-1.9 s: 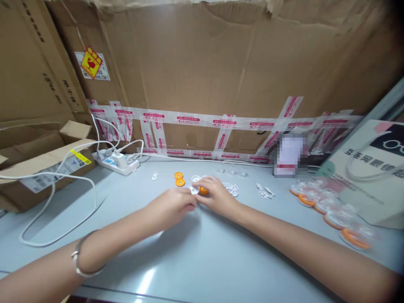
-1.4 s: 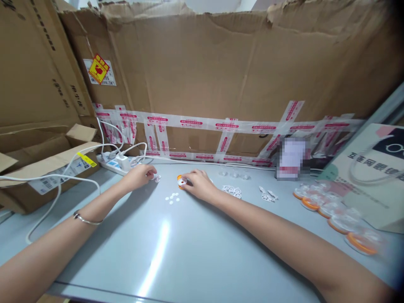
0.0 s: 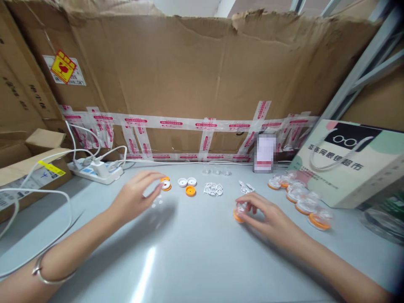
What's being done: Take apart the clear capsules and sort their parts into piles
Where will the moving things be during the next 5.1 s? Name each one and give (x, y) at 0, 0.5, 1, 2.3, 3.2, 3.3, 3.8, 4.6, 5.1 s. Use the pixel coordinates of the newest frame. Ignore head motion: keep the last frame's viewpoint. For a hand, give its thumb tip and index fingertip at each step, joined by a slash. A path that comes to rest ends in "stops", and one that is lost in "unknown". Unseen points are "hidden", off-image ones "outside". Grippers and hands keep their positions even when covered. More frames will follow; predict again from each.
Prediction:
orange capsule ring: (240, 215) (205, 219) (206, 222) (207, 225) (206, 224) (205, 224) (204, 227) stops
clear capsule dome: (242, 208) (208, 213) (209, 217) (240, 170) (238, 177) stops
white plastic capsule insert: hidden hidden hidden (207, 220) (208, 219) (207, 219) (206, 217) (207, 204) (206, 213)
left hand: (161, 186)/(165, 180) (212, 230)/(204, 220) (213, 234)/(213, 227) (211, 239)/(210, 224) (210, 234)/(209, 227) (210, 233)/(209, 227) (205, 236)/(209, 229) (200, 212)/(208, 202) (197, 215)/(208, 210)
right hand: (243, 212)/(237, 206) (205, 221)/(205, 213) (208, 225)/(206, 217) (235, 173)/(237, 165) (209, 221)/(204, 221) (210, 221)/(204, 222) (208, 218)/(203, 217) (211, 211)/(210, 205) (209, 207)/(201, 205)

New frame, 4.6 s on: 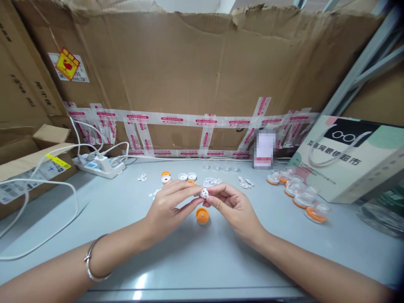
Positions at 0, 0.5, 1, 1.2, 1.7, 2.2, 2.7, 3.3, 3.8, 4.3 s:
white plastic capsule insert: (205, 194) (204, 202) (205, 204) (206, 207) (194, 189) (199, 195) (202, 196) (203, 201) (204, 201) (197, 192)
small white plastic clip: hidden hidden hidden hidden hidden hidden hidden hidden (208, 195) (212, 181)
left hand: (198, 201)/(206, 192) (196, 204)/(206, 200) (197, 208)/(206, 202) (199, 210)/(208, 204) (193, 192)/(197, 190) (197, 194)/(198, 194) (197, 199)/(201, 194) (197, 206)/(202, 203) (199, 205)/(206, 198) (196, 197)/(198, 190)
right hand: (209, 199)/(208, 195) (207, 197)/(200, 196) (207, 201)/(201, 199) (205, 200)/(202, 199) (220, 179)/(219, 180) (205, 195)/(200, 191) (202, 198)/(198, 196) (203, 200)/(195, 197) (207, 191)/(207, 193) (213, 180)/(212, 183)

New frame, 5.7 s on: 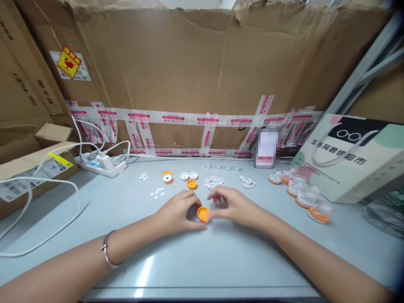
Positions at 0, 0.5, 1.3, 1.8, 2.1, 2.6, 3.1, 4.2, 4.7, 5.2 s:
orange capsule ring: (203, 214) (204, 214) (191, 192) (186, 188) stops
white plastic disc: hidden hidden (201, 225) (201, 218) (201, 214) (201, 215) (200, 215) (199, 212) stops
left hand: (206, 228)/(201, 210) (200, 225)/(202, 214) (197, 236)/(200, 222) (196, 225)/(201, 216) (199, 217)/(199, 209) (198, 218)/(196, 216) (192, 217)/(190, 220) (188, 196)/(186, 200) (199, 221)/(197, 213) (198, 221)/(198, 212)
right hand: (208, 218)/(208, 202) (203, 226)/(204, 214) (191, 198)/(193, 194) (197, 194)/(196, 197) (208, 221)/(200, 206) (199, 223)/(203, 214) (199, 222)/(204, 216) (201, 209)/(202, 206) (205, 213)/(203, 215) (205, 212)/(204, 214)

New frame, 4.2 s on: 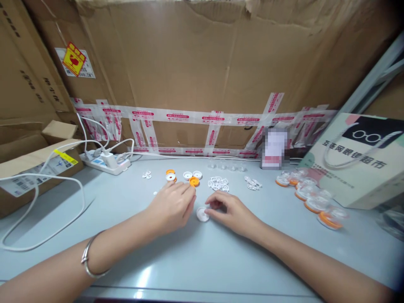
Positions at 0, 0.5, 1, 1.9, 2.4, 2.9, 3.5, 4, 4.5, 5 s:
small white plastic plug: hidden hidden hidden (131, 184) (140, 174) (160, 186) hidden hidden hidden hidden
left hand: (192, 197)/(190, 201) (203, 222)/(201, 214) (202, 223)/(202, 213) (128, 183)/(126, 186) (140, 175)/(138, 177) (162, 186)/(157, 188) (199, 210)/(195, 212) (198, 216)/(193, 217) (197, 213)/(196, 214) (189, 193)/(191, 194)
right hand: (205, 211)/(206, 207) (209, 214)/(207, 217) (209, 214)/(208, 216) (206, 217)/(205, 204) (208, 223)/(205, 207) (207, 225)/(201, 209) (202, 220)/(202, 213) (204, 219)/(204, 213) (205, 218)/(203, 212) (205, 218)/(201, 210)

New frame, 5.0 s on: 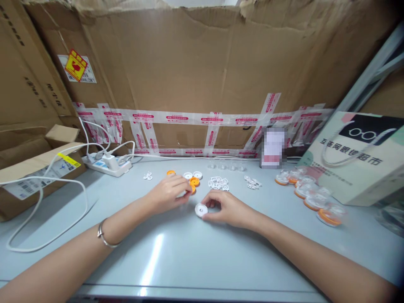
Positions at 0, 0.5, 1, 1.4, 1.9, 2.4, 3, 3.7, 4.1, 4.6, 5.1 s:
white plastic disc: (201, 210) (195, 185) (172, 175) stops
small white round cap: hidden (200, 212) (200, 212) (200, 212) hidden hidden hidden (144, 174) hidden hidden hidden
capsule with white base: (282, 178) (282, 178) (282, 178) (282, 178) (282, 178) (282, 180) (248, 212) (205, 215) (205, 214) (203, 217) (206, 226)
left hand: (189, 192)/(191, 193) (136, 174)/(136, 175) (131, 185)/(132, 186) (134, 187)/(133, 187) (198, 216)/(212, 210) (198, 215)/(206, 221) (198, 219)/(201, 224) (141, 173)/(142, 174) (145, 166)/(148, 164) (204, 231)/(197, 209) (210, 231)/(200, 221)
right hand: (205, 217)/(202, 209) (196, 192)/(195, 184) (169, 180)/(174, 174) (175, 177)/(180, 171) (287, 174)/(290, 176) (283, 177)/(284, 173) (249, 208)/(247, 201) (205, 223)/(204, 207) (205, 221)/(205, 212) (204, 227)/(207, 211) (204, 231)/(208, 214)

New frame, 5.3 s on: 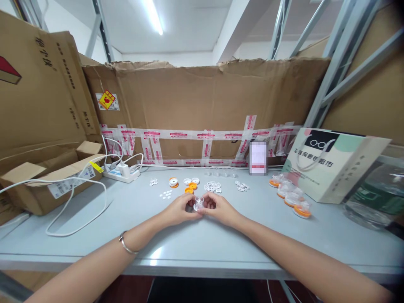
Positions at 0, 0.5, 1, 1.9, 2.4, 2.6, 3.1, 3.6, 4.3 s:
clear capsule dome: hidden hidden hidden hidden (202, 199) (209, 186) (242, 168) (239, 171) (237, 172)
right hand: (198, 211)/(201, 204) (196, 210)/(201, 200) (195, 208)/(201, 201) (194, 211)/(198, 204) (193, 212)/(195, 194) (205, 191)/(211, 178) (240, 172)/(242, 165) (236, 176)/(240, 168) (234, 177)/(239, 169)

